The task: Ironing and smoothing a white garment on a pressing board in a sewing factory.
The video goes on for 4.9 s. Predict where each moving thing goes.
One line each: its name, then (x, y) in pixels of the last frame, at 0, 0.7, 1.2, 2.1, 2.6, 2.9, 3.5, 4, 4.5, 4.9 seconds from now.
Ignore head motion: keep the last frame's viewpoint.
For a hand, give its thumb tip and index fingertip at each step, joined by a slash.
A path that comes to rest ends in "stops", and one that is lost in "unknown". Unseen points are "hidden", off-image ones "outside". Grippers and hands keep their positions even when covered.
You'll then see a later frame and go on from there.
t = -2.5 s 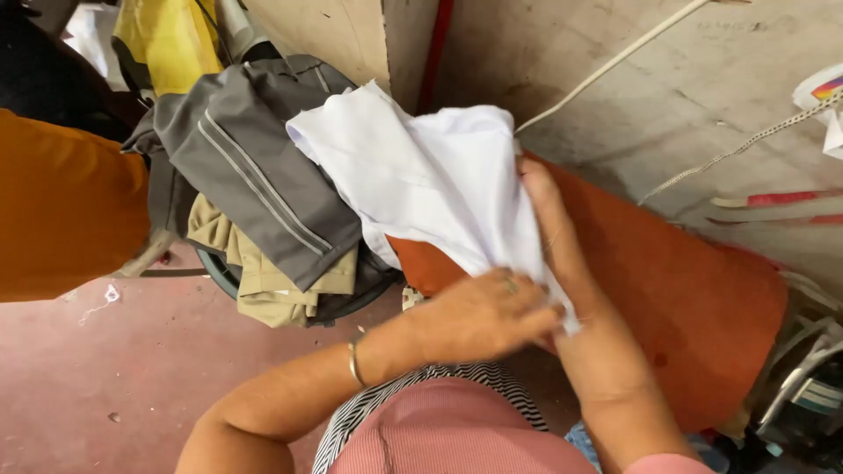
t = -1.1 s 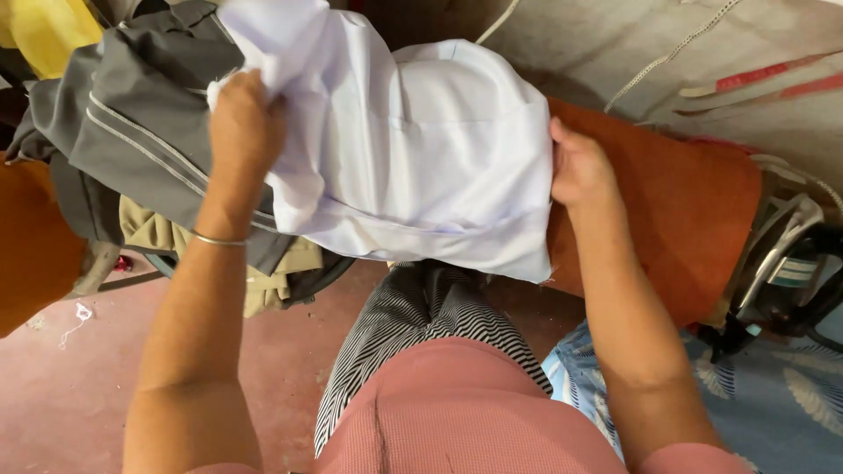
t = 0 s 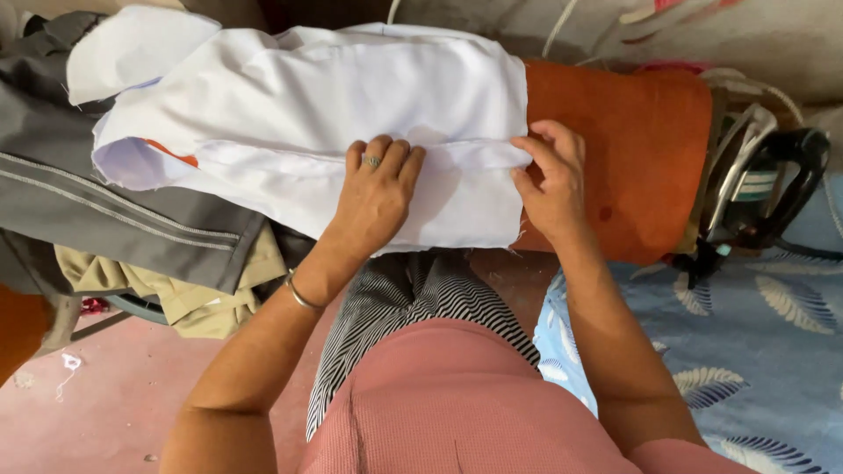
white garment: (329, 138) (343, 132) (381, 128) (391, 164) (374, 171) (369, 169) (365, 166) (354, 161) (344, 159) (334, 159)
red spray bottle with black nozzle: (698, 263) (698, 263) (698, 263) (755, 318) (630, 262) (607, 236) (580, 236) (533, 224) (496, 225) (473, 215)
left hand: (405, 163)/(418, 153) (465, 209)/(477, 186) (525, 235)/(519, 178) (550, 209)/(515, 166) (548, 227)/(525, 179) (537, 229)/(519, 180) (514, 227)/(490, 178) (472, 225)/(437, 181) (432, 229)/(395, 190) (417, 232)/(385, 182)
right hand: (515, 169)/(514, 137) (523, 193)/(512, 180) (759, 278)/(761, 269) (763, 312)/(766, 307) (585, 247)/(578, 222) (554, 221)/(554, 201) (538, 220)/(531, 193) (491, 217)/(481, 193) (451, 221)/(440, 198) (432, 208)/(423, 188)

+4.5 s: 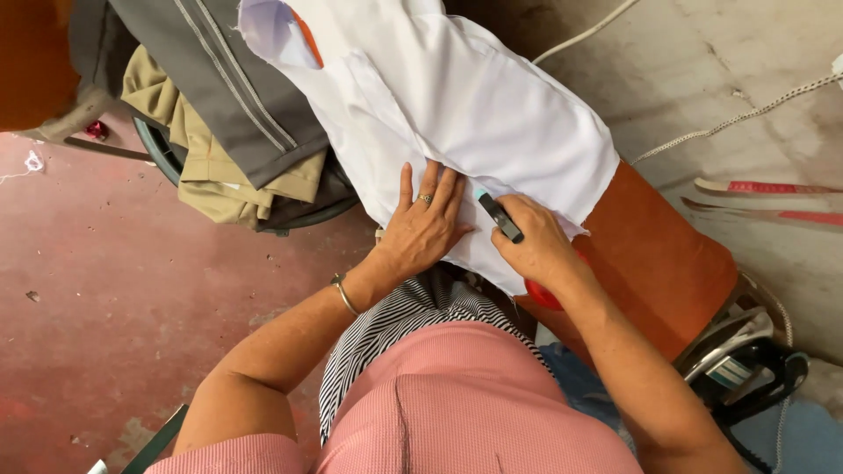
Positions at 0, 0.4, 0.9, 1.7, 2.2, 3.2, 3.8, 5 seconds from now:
white garment: (441, 125) (436, 119) (433, 116) (420, 106) (413, 102) (428, 83) (497, 114) (478, 155)
red spray bottle with black nozzle: (527, 257) (511, 239) (498, 221) (487, 212) (479, 203) (422, 159) (633, 349) (651, 406)
left hand: (470, 228)/(464, 176) (460, 221)/(462, 164) (419, 185)/(406, 123) (434, 201)/(416, 143) (422, 191)/(418, 130) (404, 170)/(400, 120) (476, 198)/(490, 165) (537, 251)/(534, 207)
right hand: (493, 231)/(494, 207) (482, 212)/(484, 191) (464, 200)/(460, 171) (455, 194)/(448, 169) (448, 181)/(441, 169) (385, 135)/(389, 130) (633, 320)/(654, 302) (769, 379)/(781, 369)

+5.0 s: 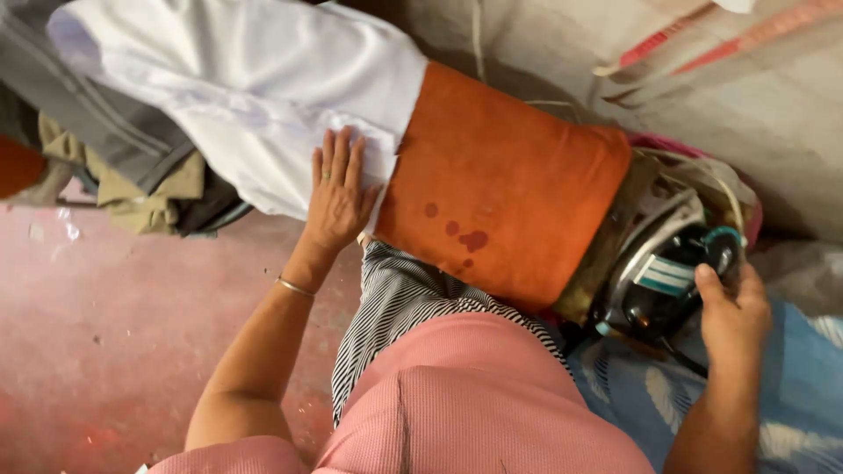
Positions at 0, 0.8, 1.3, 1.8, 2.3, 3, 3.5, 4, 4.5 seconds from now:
white garment: (257, 99) (282, 117) (276, 115) (263, 94) (252, 83) (239, 80) (237, 75) (218, 66) (203, 65)
black and steel clothes iron: (665, 273) (657, 273) (516, 220) (370, 161) (318, 142) (280, 129) (258, 121) (217, 107) (200, 108)
left hand: (380, 184)/(360, 140) (400, 190)/(394, 151) (341, 173)/(337, 148) (329, 165)/(318, 130) (288, 148)/(277, 111) (267, 143)/(247, 99) (250, 136)/(240, 102) (234, 128)/(212, 77) (143, 82)/(120, 61)
right hand: (704, 270)/(726, 256) (700, 257)/(708, 238) (557, 236)/(583, 258) (382, 166)/(419, 168) (335, 163)/(373, 162) (295, 146)/(333, 143) (282, 136)/(317, 138) (235, 119)/(278, 122) (214, 124)/(254, 116)

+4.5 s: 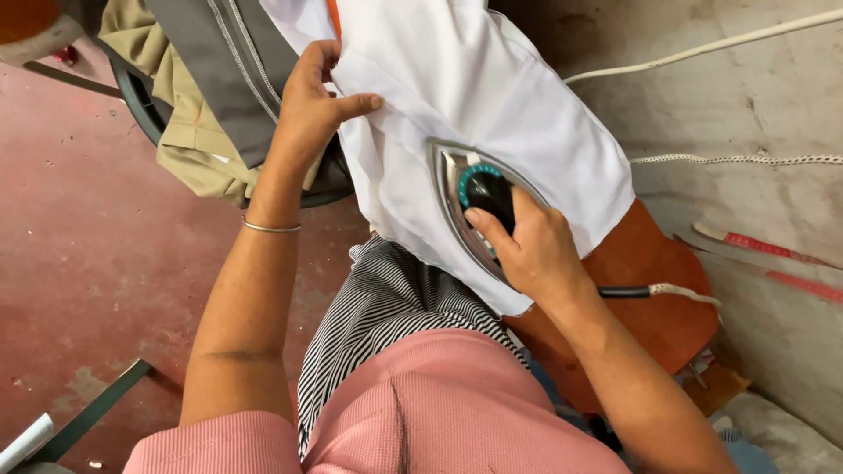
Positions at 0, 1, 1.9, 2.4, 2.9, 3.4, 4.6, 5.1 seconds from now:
white garment: (454, 118) (444, 108) (444, 105) (476, 164) (483, 180) (473, 159) (462, 141) (460, 138)
black and steel clothes iron: (485, 204) (478, 203) (451, 183) (634, 350) (667, 370) (540, 247) (523, 233) (527, 229)
left hand: (378, 102)/(354, 60) (367, 94)/(351, 74) (338, 81)/(311, 25) (511, 288)/(521, 222) (494, 232)/(502, 209) (420, 153)/(382, 144) (398, 140)/(391, 129) (397, 150)/(402, 139)
right hand: (474, 213)/(495, 205) (467, 211)/(490, 204) (437, 185)/(459, 172) (634, 346)/(650, 376) (659, 375)/(688, 389) (524, 243)/(561, 256) (522, 244)/(503, 192) (523, 245)/(529, 184)

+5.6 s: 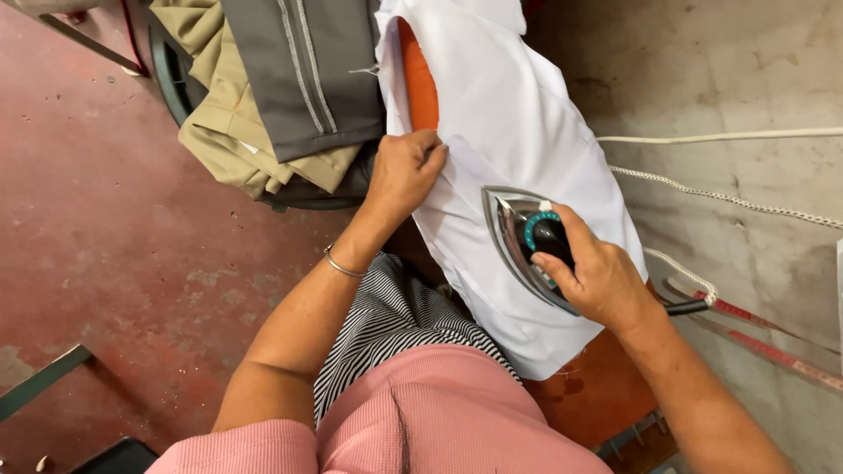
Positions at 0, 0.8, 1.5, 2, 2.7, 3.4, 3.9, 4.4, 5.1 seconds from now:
white garment: (501, 165) (499, 141) (509, 143) (506, 144) (509, 132) (509, 148) (519, 183) (521, 209) (546, 220)
black and steel clothes iron: (540, 244) (489, 206) (466, 188) (509, 217) (471, 168) (522, 204) (599, 287) (682, 370) (629, 302)
left hand: (439, 149)/(441, 153) (427, 145)/(425, 152) (405, 134)/(409, 140) (447, 100)/(439, 106) (466, 80)/(455, 78) (460, 79)/(456, 76) (505, 231)/(515, 207) (521, 255)/(529, 235) (524, 245)/(534, 221)
right hand: (541, 256)/(553, 207) (486, 211)/(507, 164) (461, 193)/(483, 143) (505, 229)/(527, 180) (466, 186)/(494, 139) (501, 222)/(531, 172) (568, 289)/(593, 241) (647, 360)/(671, 313) (577, 289)/(600, 244)

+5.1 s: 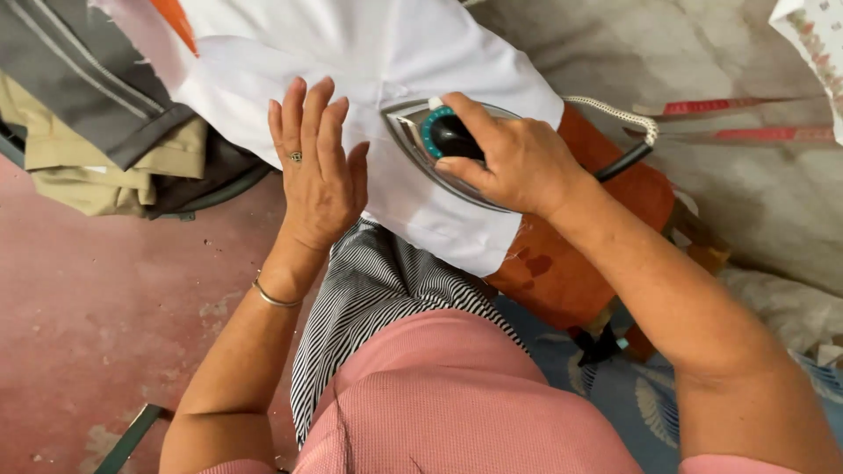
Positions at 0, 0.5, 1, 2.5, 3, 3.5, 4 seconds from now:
white garment: (362, 99) (382, 110) hidden (418, 102) (381, 111) (381, 107) (334, 58)
black and steel clothes iron: (454, 147) (641, 222) (681, 287) (708, 292) (683, 299) (703, 321) (703, 321)
left hand: (358, 141)/(342, 105) (491, 171)/(488, 102) unknown
right hand: (444, 164)/(454, 99) (631, 210)/(657, 163) (686, 275)/(719, 242) (741, 270)/(752, 259) (717, 283)/(757, 285) (507, 230)/(506, 226) (524, 146)/(513, 140)

